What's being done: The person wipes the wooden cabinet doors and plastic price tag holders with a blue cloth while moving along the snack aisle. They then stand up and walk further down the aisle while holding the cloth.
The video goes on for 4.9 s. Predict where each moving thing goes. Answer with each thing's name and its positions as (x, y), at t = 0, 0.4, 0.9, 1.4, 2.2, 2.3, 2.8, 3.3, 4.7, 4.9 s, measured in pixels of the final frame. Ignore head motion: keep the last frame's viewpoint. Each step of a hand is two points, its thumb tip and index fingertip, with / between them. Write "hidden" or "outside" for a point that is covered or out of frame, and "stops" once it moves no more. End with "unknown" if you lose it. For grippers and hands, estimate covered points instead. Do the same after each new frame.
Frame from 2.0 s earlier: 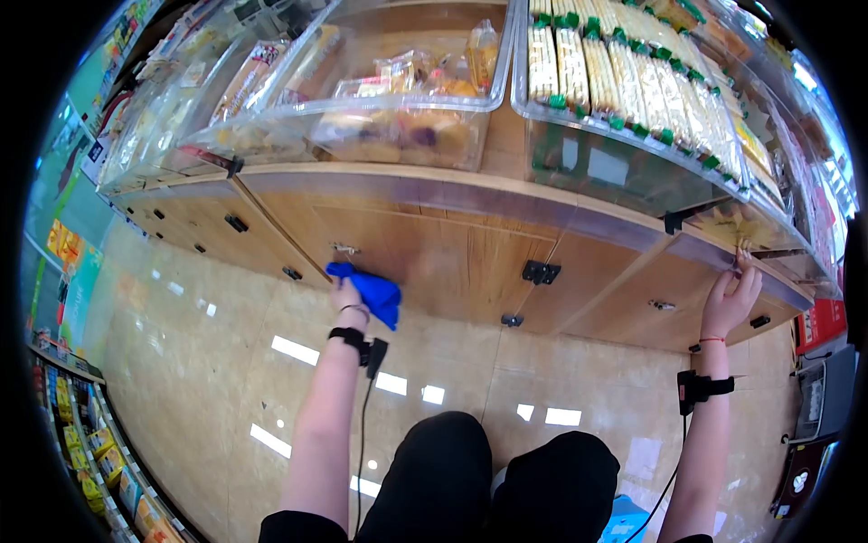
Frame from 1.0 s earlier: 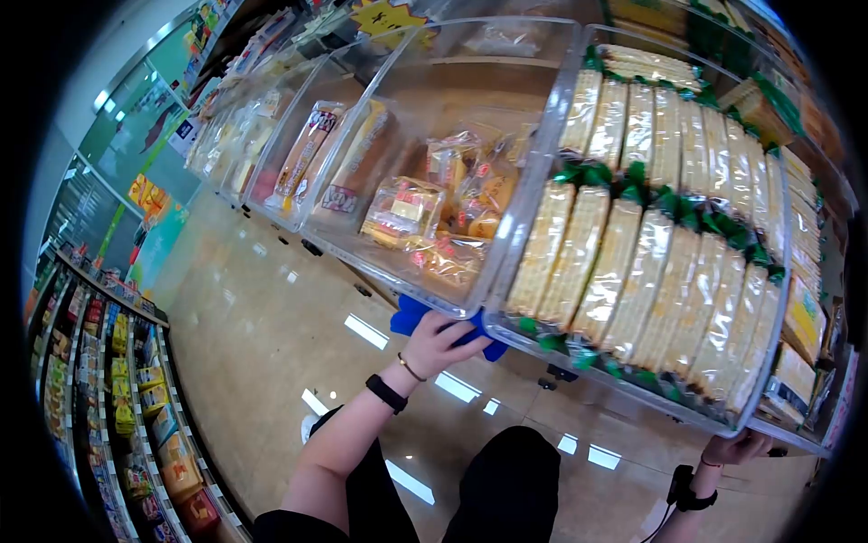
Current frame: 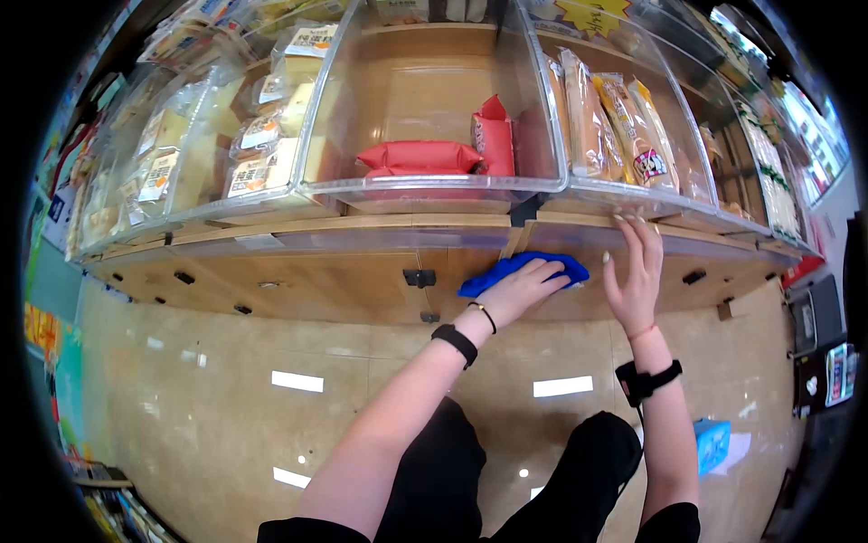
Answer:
blue cleaning cloth: (525, 271) (518, 283) (456, 261) (457, 268) (453, 300) (437, 315) (455, 267) (455, 288) (241, 252) (239, 257)
left hand: (543, 291)/(569, 277) (534, 302)/(561, 289) (483, 285)/(501, 269) (482, 284)/(498, 275) (468, 316)/(484, 311) (456, 328)/(469, 322) (478, 287)/(498, 278) (481, 311)/(494, 303) (261, 267)/(269, 246) (258, 259)/(258, 233)

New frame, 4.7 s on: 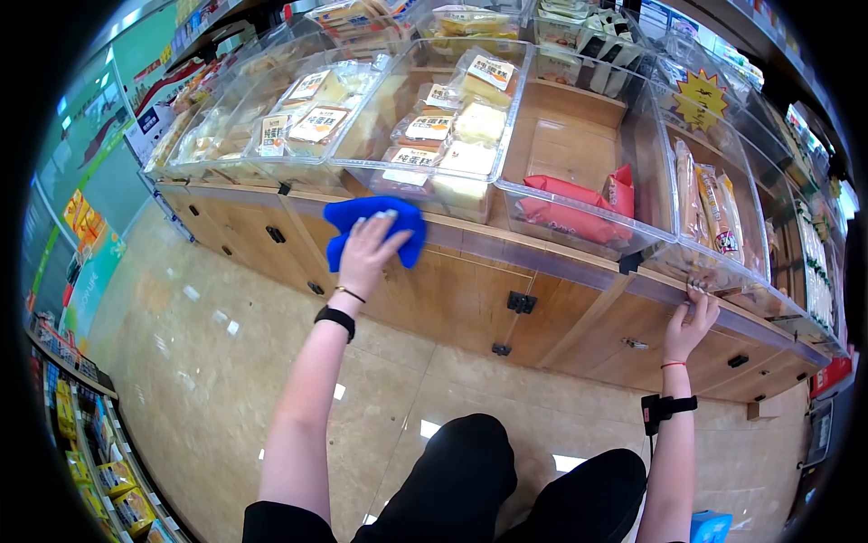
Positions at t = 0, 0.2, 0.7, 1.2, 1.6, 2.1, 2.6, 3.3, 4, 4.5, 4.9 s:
blue cleaning cloth: (374, 224) (368, 228) (430, 241) (328, 252) (367, 294) (366, 301) (484, 352) (505, 360) (544, 340) (485, 346) (294, 271)
left hand: (388, 245)/(404, 229) (385, 237)/(396, 214) (444, 266)/(467, 256) (322, 240)/(301, 229) (355, 278)/(342, 275) (351, 283)/(347, 279) (466, 329)/(484, 328) (505, 343)/(518, 348) (521, 313)/(543, 315) (473, 323)/(484, 324) (278, 262)/(275, 255)
right hand: (689, 306)/(690, 291) (689, 306)/(691, 292) (688, 307)/(692, 292) (687, 302)/(691, 292) (687, 301)/(691, 290) (687, 298)/(690, 289) (685, 299)/(687, 290) (688, 301)/(688, 290) (694, 307)/(693, 291) (688, 305)/(690, 292) (649, 299)/(654, 286)

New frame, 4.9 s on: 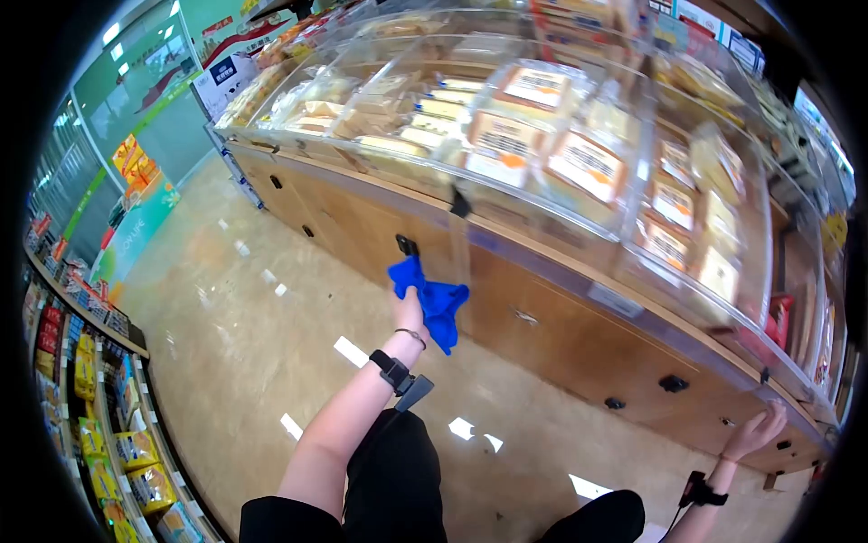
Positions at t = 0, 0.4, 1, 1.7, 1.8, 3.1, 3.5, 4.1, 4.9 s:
blue cleaning cloth: (431, 299) (413, 215) (447, 289) (465, 278) (472, 311) (446, 299) (455, 253) (442, 243) (405, 218)
left hand: (413, 286)/(405, 273) (420, 244)/(424, 220) (446, 305)/(461, 307) (461, 295)/(479, 294) (466, 328)/(485, 328) (452, 319)/(465, 316) (453, 273)/(468, 271) (439, 261)/(455, 250) (404, 237)/(406, 208)
right hand: (769, 407)/(775, 398) (552, 292)/(555, 260) (548, 272)/(551, 259) (544, 271)/(546, 256) stops

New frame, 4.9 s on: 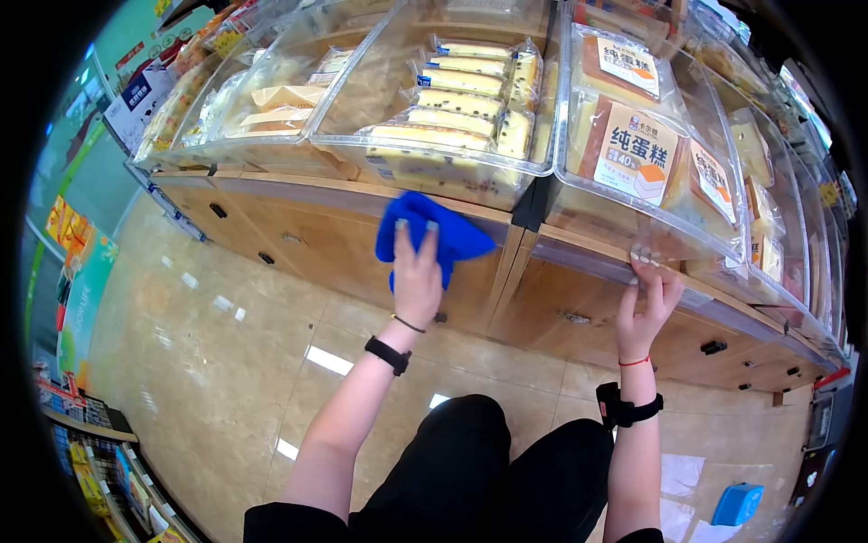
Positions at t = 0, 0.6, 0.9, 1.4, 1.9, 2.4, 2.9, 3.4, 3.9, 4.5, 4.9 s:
blue cleaning cloth: (429, 235) (452, 254) (483, 298) (464, 277) (454, 262) (364, 237) (236, 206) (252, 217) (268, 240) (292, 263) (256, 226)
left hand: (430, 259)/(430, 222) (457, 276)/(464, 248) (483, 324)/(500, 315) (465, 302)/(478, 292) (449, 292)/(473, 271) (367, 260)/(385, 253) (238, 222)/(248, 213) (249, 233)/(257, 226) (265, 253)/(274, 248) (294, 277)/(304, 273) (255, 240)/(261, 235)
right hand: (636, 285)/(635, 264) (636, 284)/(635, 264) (634, 284)/(633, 267) (637, 285)/(634, 265) (639, 282)/(635, 263) (643, 281)/(643, 264) (459, 252)/(456, 227) (297, 211)/(298, 181) (310, 209)/(309, 184) (316, 209)/(312, 186) (322, 209)/(316, 185)

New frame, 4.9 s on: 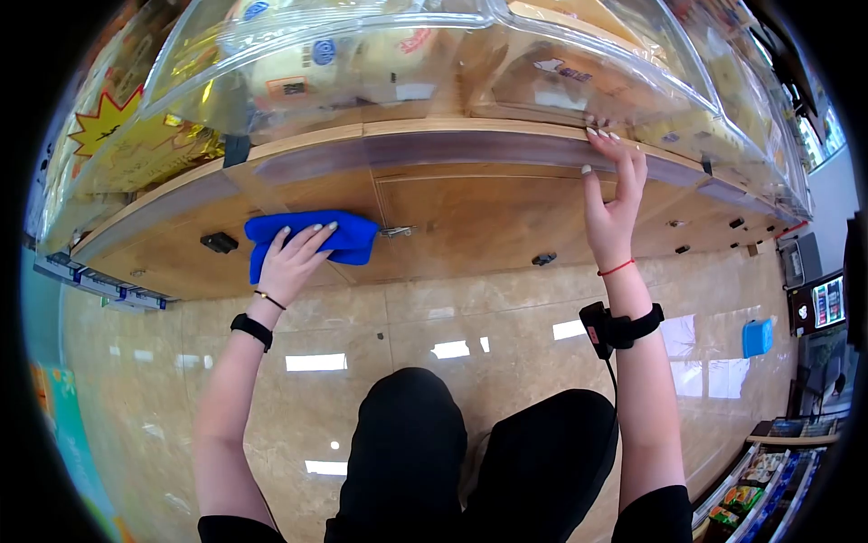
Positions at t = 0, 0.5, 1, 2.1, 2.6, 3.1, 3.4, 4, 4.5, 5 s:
blue cleaning cloth: (311, 238) (450, 270) (436, 272) (285, 280) (197, 226) (114, 258) (101, 266) (135, 282) (117, 280) (121, 283)
left hand: (318, 260)/(327, 247) (459, 285)/(474, 270) (443, 283)/(463, 276) (307, 301)/(320, 285) (214, 253)/(223, 240) (119, 274)/(122, 268) (105, 279)/(107, 273) (143, 291)/(135, 275) (115, 276)/(109, 272) (107, 283)/(114, 270)
right hand: (593, 172)/(592, 141) (591, 173)/(593, 144) (598, 173)/(597, 147) (587, 158)/(587, 141) (599, 155)/(601, 140) (490, 134)/(525, 126) (431, 128)/(475, 114) (423, 122)/(463, 124) (411, 125)/(457, 126) (420, 125)/(463, 125)

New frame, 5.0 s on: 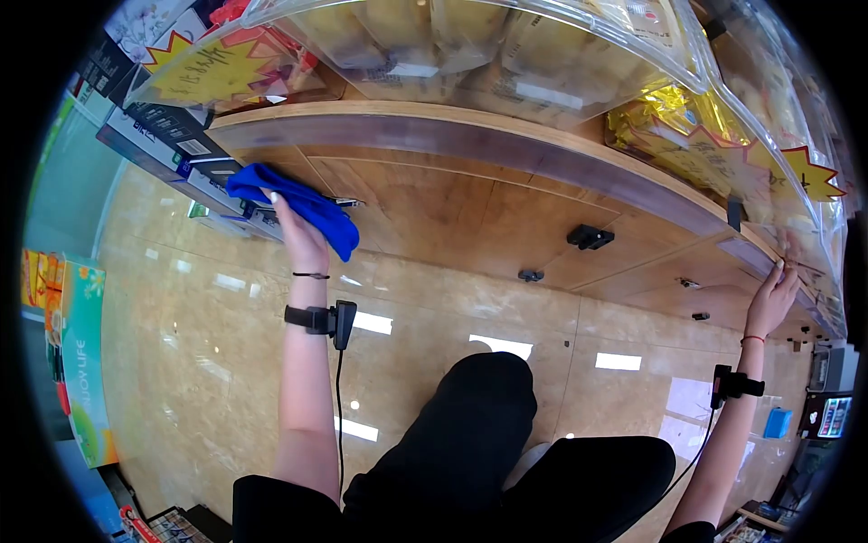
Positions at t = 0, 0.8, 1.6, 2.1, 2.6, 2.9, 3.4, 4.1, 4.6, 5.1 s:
blue cleaning cloth: (298, 205) (500, 274) (489, 275) (652, 293) (665, 252) (622, 271) (562, 287) (545, 284) (655, 243) (243, 152)
left hand: (275, 198)/(280, 179) (477, 252)/(499, 248) (474, 264)/(485, 260) (636, 304)/(644, 273) (653, 275)/(657, 274) (616, 291)/(618, 289) (562, 302)/(580, 293) (546, 301)/(556, 295) (654, 277)/(657, 272) (258, 179)/(238, 147)

